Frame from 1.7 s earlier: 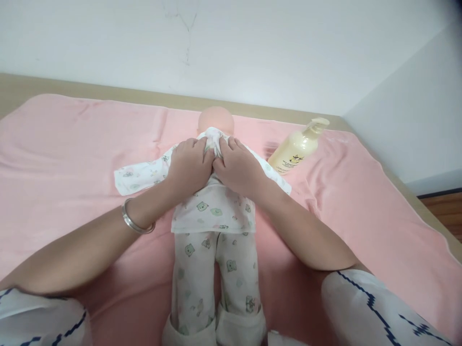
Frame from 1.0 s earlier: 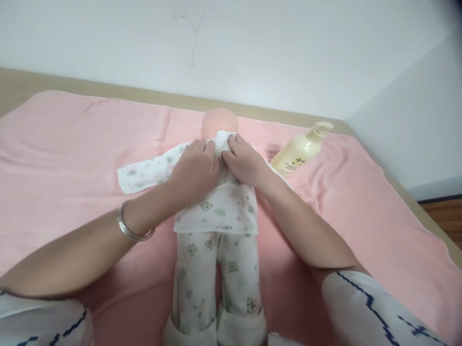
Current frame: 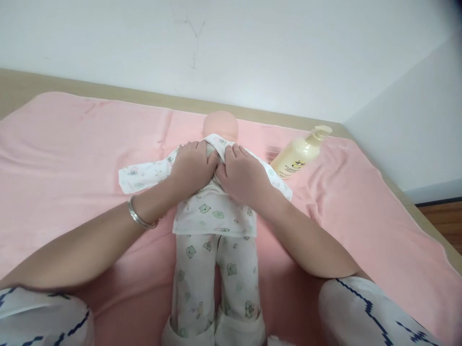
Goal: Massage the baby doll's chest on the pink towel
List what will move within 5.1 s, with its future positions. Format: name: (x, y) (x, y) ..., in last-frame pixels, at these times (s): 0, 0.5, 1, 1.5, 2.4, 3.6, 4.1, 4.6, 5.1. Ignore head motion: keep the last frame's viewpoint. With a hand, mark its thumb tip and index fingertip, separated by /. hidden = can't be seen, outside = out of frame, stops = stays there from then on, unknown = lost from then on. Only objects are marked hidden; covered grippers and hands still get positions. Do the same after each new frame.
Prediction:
left hand: (211, 152)/(211, 159) (211, 151)/(209, 159) (211, 151)/(209, 157) (210, 152)/(208, 156) (211, 151)/(208, 155) (210, 152)/(207, 155) (210, 152)/(207, 155) (211, 152)/(208, 157) (214, 163)/(213, 161)
right hand: (221, 163)/(227, 148) (221, 152)/(230, 138) (221, 153)/(232, 138) (221, 153)/(231, 138) (221, 153)/(231, 138) (221, 154)/(231, 138) (221, 153)/(231, 138) (221, 154)/(227, 143) (228, 154)/(234, 153)

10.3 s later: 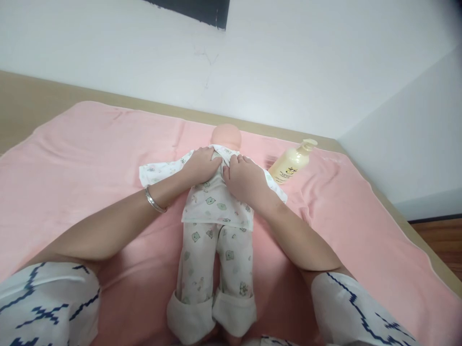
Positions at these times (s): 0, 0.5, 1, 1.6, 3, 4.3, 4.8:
right hand: (227, 165)/(232, 162) (228, 161)/(232, 152) (226, 164)/(230, 151) (226, 165)/(233, 152) (228, 166)/(233, 153) (225, 165)/(224, 148) (227, 161)/(229, 146)

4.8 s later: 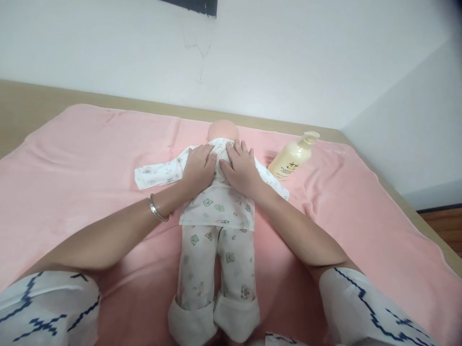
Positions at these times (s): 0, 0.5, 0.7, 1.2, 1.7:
left hand: (213, 152)/(218, 154) (214, 154)/(219, 156) (213, 154)/(219, 159) (220, 134)/(228, 134) unknown
right hand: (225, 159)/(226, 143) (227, 157)/(224, 138) (223, 162)/(218, 146) (292, 119)/(288, 81) (300, 105)/(299, 95)

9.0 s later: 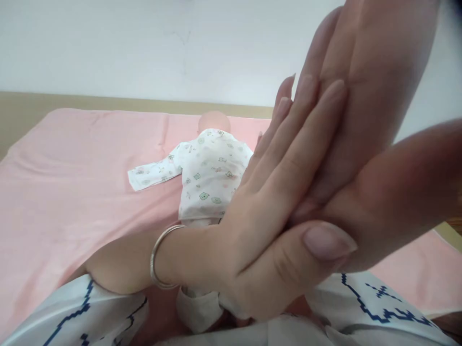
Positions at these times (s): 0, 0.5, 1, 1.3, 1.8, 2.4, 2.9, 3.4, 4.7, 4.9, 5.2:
baby doll in white patterned pajamas: (209, 199) (209, 199) (209, 199) (215, 200) stops

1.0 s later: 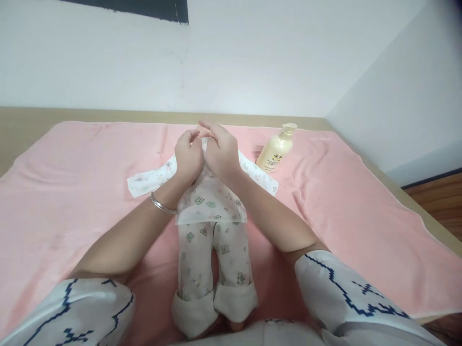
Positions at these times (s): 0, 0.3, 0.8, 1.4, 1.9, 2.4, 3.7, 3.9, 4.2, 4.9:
left hand: (196, 138)/(201, 134) (197, 152)/(204, 147) (193, 160)/(199, 152) (193, 158)/(199, 152) (192, 159)/(199, 151) (193, 159)/(200, 152) (208, 163)/(210, 158) (200, 154)/(204, 160) (208, 163)/(210, 167) (202, 158)/(205, 164)
right hand: (214, 142)/(194, 126) (211, 150)/(198, 147) (211, 160)/(206, 148) (210, 163)/(213, 146) (209, 162)/(210, 146) (212, 158)/(211, 143) (217, 152)/(221, 147) (211, 164)/(219, 151) (216, 152)/(220, 152) (214, 154)/(219, 158)

